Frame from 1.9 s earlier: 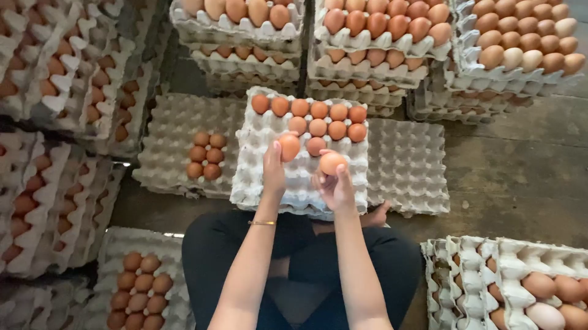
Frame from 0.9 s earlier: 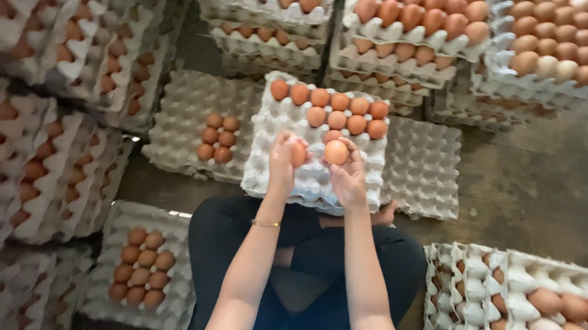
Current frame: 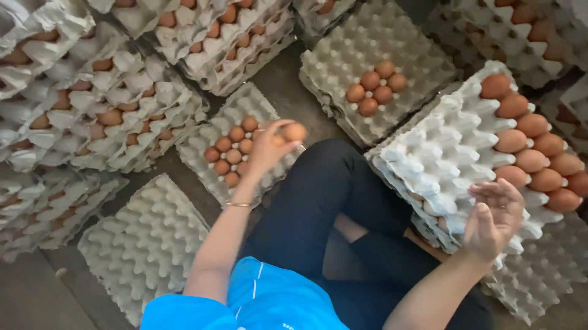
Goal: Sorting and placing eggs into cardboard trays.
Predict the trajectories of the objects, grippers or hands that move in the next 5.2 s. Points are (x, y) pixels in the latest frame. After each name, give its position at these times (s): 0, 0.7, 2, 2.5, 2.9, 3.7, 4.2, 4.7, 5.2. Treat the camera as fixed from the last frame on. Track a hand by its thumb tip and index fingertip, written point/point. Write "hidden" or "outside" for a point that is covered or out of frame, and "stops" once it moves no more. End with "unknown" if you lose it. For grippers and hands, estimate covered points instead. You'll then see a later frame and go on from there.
brown egg: (278, 139) hidden hidden (272, 169) stops
brown egg: (294, 133) (274, 148) (273, 146) (273, 146) (275, 147) (249, 146) (310, 98) (364, 60) (364, 66)
left hand: (298, 146)/(292, 124) (270, 148)/(269, 143) (264, 159)/(253, 151) (272, 164)/(265, 162) (274, 145)/(270, 143) (238, 139)/(248, 133) (310, 100)/(310, 89) (361, 72)/(365, 53) (433, 91)/(446, 65)
right hand: (484, 205)/(503, 182) (493, 207)/(513, 184) (507, 205)/(516, 184) (509, 203)/(517, 182) (512, 204)/(520, 182) (514, 205)/(522, 183) (518, 202)/(524, 182) (507, 204)/(509, 183) (485, 195)/(483, 181)

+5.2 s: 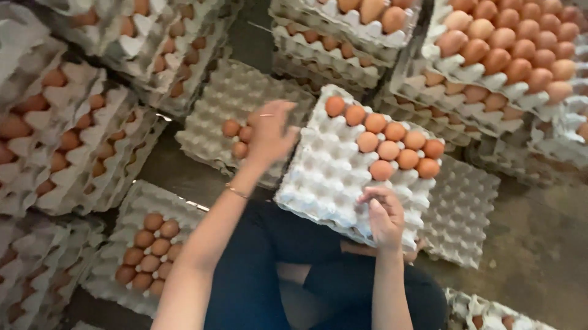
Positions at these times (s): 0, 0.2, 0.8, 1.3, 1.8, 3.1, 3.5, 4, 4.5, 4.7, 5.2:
light brown egg: (367, 142) (368, 142) (359, 148) (347, 160) (355, 161) (357, 161) (349, 157) (358, 164) (274, 132) (224, 129) (218, 137)
pinkish brown egg: (380, 170) (380, 170) (380, 170) (387, 174) (394, 179) (401, 182) (408, 186) (408, 189) (403, 188) stops
left hand: (296, 129)/(295, 105) (359, 153)/(373, 129) (368, 157)/(364, 124) (344, 154)/(355, 140) (344, 151)/(357, 141) (354, 158)/(359, 140) (356, 163)/(357, 143) (348, 153)/(360, 149) (281, 137)/(267, 117) (231, 132)/(217, 121) (224, 145)/(214, 133)
right hand: (374, 201)/(368, 189) (367, 200)/(361, 191) (370, 182)/(389, 178) (384, 175)/(407, 170) (420, 179)/(400, 164) (418, 186)/(413, 172) (428, 189)/(394, 177) (433, 191)/(395, 183) (419, 189)/(395, 183) (420, 189)/(396, 176) (421, 193)/(406, 166)

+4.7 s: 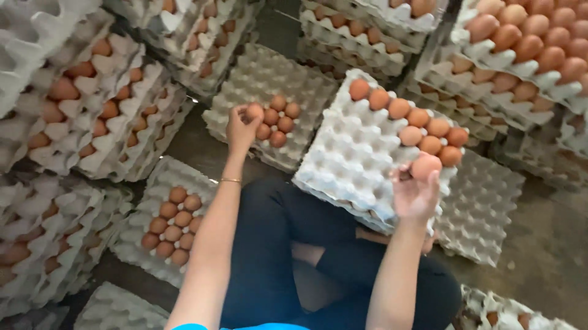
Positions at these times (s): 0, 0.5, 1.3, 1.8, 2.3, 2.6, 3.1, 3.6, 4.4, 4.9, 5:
pinkish brown egg: (424, 168) (427, 167) (422, 170) (397, 171) (335, 122) (266, 88) (263, 91) (267, 92) (275, 94) stops
pale brown egg: (410, 136) (410, 136) (410, 136) (410, 136) (410, 136) (410, 136) (410, 136) (410, 136) (409, 127) (383, 118) (381, 116)
left hand: (260, 116)/(246, 105) (252, 128)/(243, 117) (255, 115)/(256, 115) (372, 170)/(370, 154) (340, 138)/(335, 111) (272, 100)/(263, 83) (265, 100)/(258, 88) (282, 100)/(272, 77) (410, 140)/(417, 117) (377, 108)/(391, 101) (375, 102)/(389, 101)
right hand: (443, 172)/(420, 159) (444, 176)/(430, 151) (437, 178)/(423, 155) (372, 179)/(395, 159) (372, 178)/(389, 158) (372, 176)/(383, 163) (374, 172)/(382, 162) (370, 172)/(376, 160) (404, 156)/(405, 151) (413, 139)/(441, 129) (416, 136)/(446, 127)

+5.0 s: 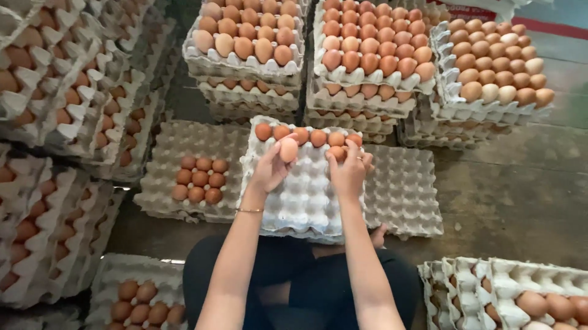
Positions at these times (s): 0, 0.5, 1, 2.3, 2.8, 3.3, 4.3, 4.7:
pale brown egg: (288, 149) (295, 154) (291, 156) (293, 156) (296, 156) (285, 167) hidden hidden
brown egg: (337, 153) (326, 159) (322, 165) (323, 159) (321, 157) (315, 158) (230, 170) (232, 170)
left hand: (278, 140)/(290, 135) (284, 146)/(299, 138) (281, 149)/(297, 144) (289, 155)/(299, 145) (282, 149)/(297, 146) (280, 151)/(291, 152) (231, 179)/(225, 166) (237, 166)/(234, 165)
right hand: (326, 156)/(345, 140) (343, 153)/(332, 147) (329, 166)/(328, 154) (340, 156)/(311, 157) (345, 153)/(316, 156) (325, 161)/(310, 156) (292, 178)/(296, 156) (299, 175)/(300, 155)

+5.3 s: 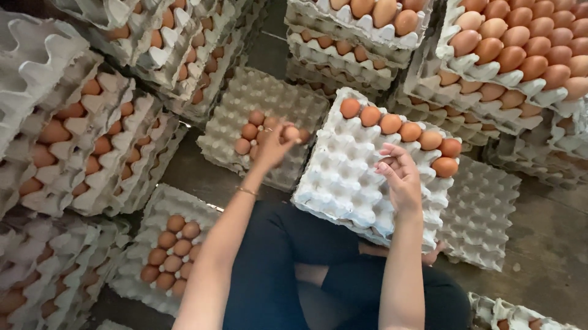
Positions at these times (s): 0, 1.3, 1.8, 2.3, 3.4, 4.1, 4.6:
pale brown egg: (290, 134) hidden (295, 149) stops
reddish brown egg: (445, 167) (444, 168) (422, 177) (356, 181) hidden hidden hidden
left hand: (299, 143)/(296, 128) (307, 139)/(305, 123) (379, 164)/(389, 166) (348, 184)/(356, 164) (296, 157)/(296, 154) (318, 136)/(314, 123) (352, 119)/(343, 102)
right hand: (380, 163)/(385, 145) (429, 166)/(451, 165) (423, 175)/(426, 164) (381, 184)/(380, 170) (375, 183)/(376, 180) (376, 186)/(375, 182) (377, 187)/(375, 186)

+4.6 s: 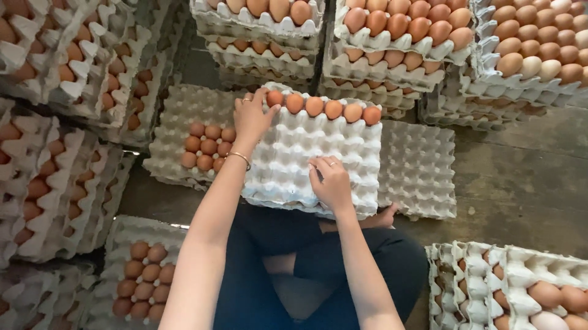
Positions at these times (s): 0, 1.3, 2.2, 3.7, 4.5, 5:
reddish brown egg: (274, 98) (213, 154) (195, 160) (152, 304) hidden hidden
left hand: (278, 107)/(267, 94) (216, 146)/(223, 148) (191, 154)/(210, 148) (170, 303)/(158, 295) (199, 209)/(186, 198) (318, 121)/(310, 94)

